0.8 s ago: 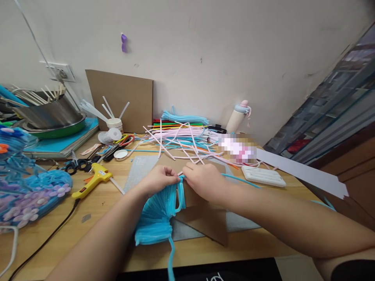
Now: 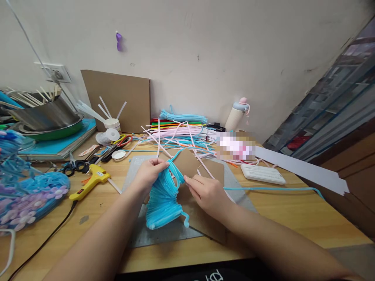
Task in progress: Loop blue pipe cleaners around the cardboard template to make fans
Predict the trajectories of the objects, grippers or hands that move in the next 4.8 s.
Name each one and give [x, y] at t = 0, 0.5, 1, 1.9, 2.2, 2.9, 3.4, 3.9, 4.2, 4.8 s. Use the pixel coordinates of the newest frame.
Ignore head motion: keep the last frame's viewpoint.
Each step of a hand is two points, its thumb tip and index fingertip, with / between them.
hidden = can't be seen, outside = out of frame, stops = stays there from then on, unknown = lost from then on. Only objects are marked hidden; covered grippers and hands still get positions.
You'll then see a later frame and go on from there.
blue looped pipe cleaner fan: [163, 199] [159, 205] [152, 232] [153, 222] [154, 220] [163, 201] [161, 202] [157, 236] [157, 231] [155, 226]
small cardboard template: [189, 165] [189, 166] [205, 215] [195, 204] [194, 201] [190, 167] [188, 167] [198, 197] [205, 221] [202, 214]
left hand: [172, 164]/[167, 166] [171, 163]/[167, 166] [185, 195]/[181, 193] [182, 188]/[178, 189] [181, 186]/[177, 187] [171, 166]/[167, 169] [170, 163]/[166, 167] [191, 204]/[188, 203] [190, 201]/[186, 200] [186, 194]/[181, 193]
right hand: [191, 186]/[183, 179] [184, 191]/[184, 193] [188, 203]/[195, 205] [188, 186]/[187, 188] [187, 183]/[188, 183] [190, 186]/[190, 190] [185, 188]/[184, 193] unknown

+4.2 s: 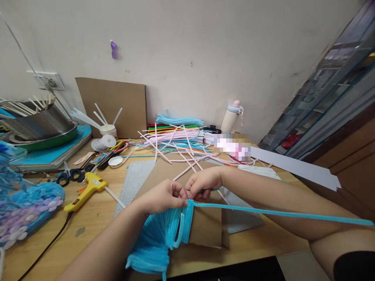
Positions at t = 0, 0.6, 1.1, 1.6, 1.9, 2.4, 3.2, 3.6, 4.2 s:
blue looped pipe cleaner fan: [157, 239] [155, 234] [156, 233] [166, 222] [172, 218] [172, 219] [173, 219] [172, 219] [161, 231]
small cardboard template: [206, 225] [202, 218] [198, 212] [198, 203] [197, 198] [198, 199] [197, 201] stops
left hand: [189, 205]/[186, 205] [185, 198]/[180, 198] [183, 195]/[179, 196] [181, 181]/[178, 184] [181, 180]/[180, 183] [180, 182]/[180, 185] [179, 182]/[178, 186] [179, 183]/[178, 187] [176, 185]/[177, 188]
right hand: [192, 201]/[194, 201] [191, 201]/[191, 197] [192, 192]/[191, 190] [189, 182]/[187, 184] [187, 174]/[188, 179] [186, 176]/[189, 176] [185, 177]/[187, 171] [183, 177]/[186, 175] [188, 182]/[184, 182]

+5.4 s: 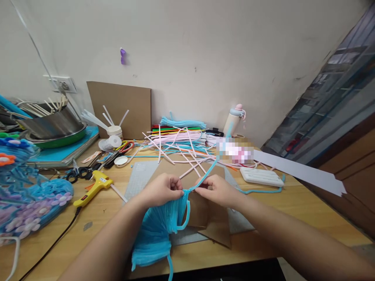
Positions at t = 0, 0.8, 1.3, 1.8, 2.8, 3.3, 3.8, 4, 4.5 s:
blue looped pipe cleaner fan: [157, 229] [162, 233] [163, 232] [164, 232] [163, 230] [162, 231] [166, 219] [166, 219] [169, 215]
small cardboard template: [198, 211] [202, 211] [204, 211] [204, 213] [207, 205] [204, 200] [208, 189] [214, 177] [214, 177]
left hand: [184, 194]/[181, 194] [187, 194]/[184, 196] [190, 196]/[185, 197] [191, 196]/[186, 196] [192, 193]/[188, 196] [190, 190]/[184, 196] [182, 182]/[180, 186] [178, 198]/[178, 189] [185, 186]/[183, 189]
right hand: [196, 190]/[195, 194] [193, 188]/[191, 190] [195, 193]/[194, 192] [196, 192]/[194, 192] [199, 187]/[199, 188] [200, 183]/[201, 186] [209, 172]/[209, 168] [193, 182]/[190, 183] [187, 182]/[186, 184]

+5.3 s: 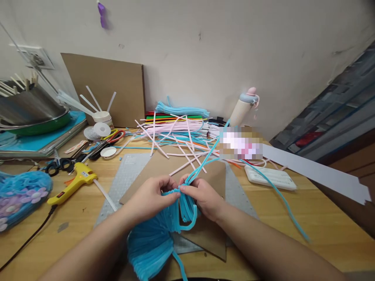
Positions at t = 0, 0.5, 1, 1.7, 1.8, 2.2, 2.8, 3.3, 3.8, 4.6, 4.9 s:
blue looped pipe cleaner fan: [156, 236] [157, 238] [159, 236] [159, 235] [157, 237] [158, 234] [159, 231] [159, 233] [156, 237] [154, 244] [154, 244]
left hand: [177, 194]/[178, 194] [177, 193]/[177, 195] [179, 193]/[178, 193] [179, 192]/[179, 192] [179, 192]/[179, 192] [178, 189]/[182, 185] [180, 188]/[180, 188] [180, 188]/[181, 189] [180, 190]/[179, 194] [175, 194]/[175, 199] [177, 193]/[175, 199]
right hand: [180, 188]/[181, 187] [180, 190]/[180, 188] [183, 191]/[182, 187] [183, 194]/[183, 190] [183, 195]/[183, 193] [182, 189]/[183, 188] [182, 189]/[183, 190] [182, 187]/[182, 190] [181, 189]/[181, 193] [182, 194]/[180, 190] [182, 196]/[180, 189]

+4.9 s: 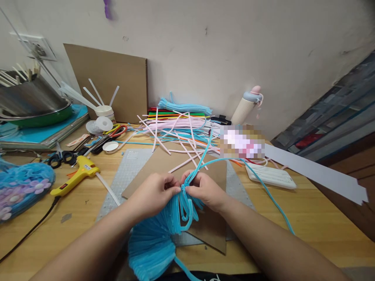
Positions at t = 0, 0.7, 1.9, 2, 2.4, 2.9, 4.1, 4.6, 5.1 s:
blue looped pipe cleaner fan: [157, 236] [157, 235] [161, 226] [161, 226] [158, 228] [157, 233] [159, 234] stops
left hand: [180, 188]/[178, 193] [179, 188]/[178, 192] [180, 186]/[185, 187] [182, 186]/[185, 187] [184, 187]/[183, 189] [180, 187]/[178, 190] stops

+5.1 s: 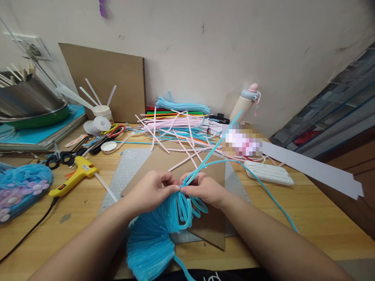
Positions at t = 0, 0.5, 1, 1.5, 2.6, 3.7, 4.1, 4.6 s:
blue looped pipe cleaner fan: [157, 234] [158, 232] [157, 230] [158, 230] [157, 214] [159, 207] [159, 206] [160, 203]
left hand: [178, 186]/[177, 190] [178, 186]/[175, 190] [181, 185]/[177, 189] [180, 185]/[177, 188] [174, 172]/[173, 175] [167, 164]/[164, 172] [165, 164]/[163, 171] [165, 161]/[164, 168]
right hand: [181, 190]/[181, 189] [181, 186]/[180, 186] [182, 179]/[183, 185] [182, 187]/[180, 187] [175, 192]/[172, 191] [186, 178]/[184, 176] [179, 187]/[175, 188] [175, 188]/[177, 186]

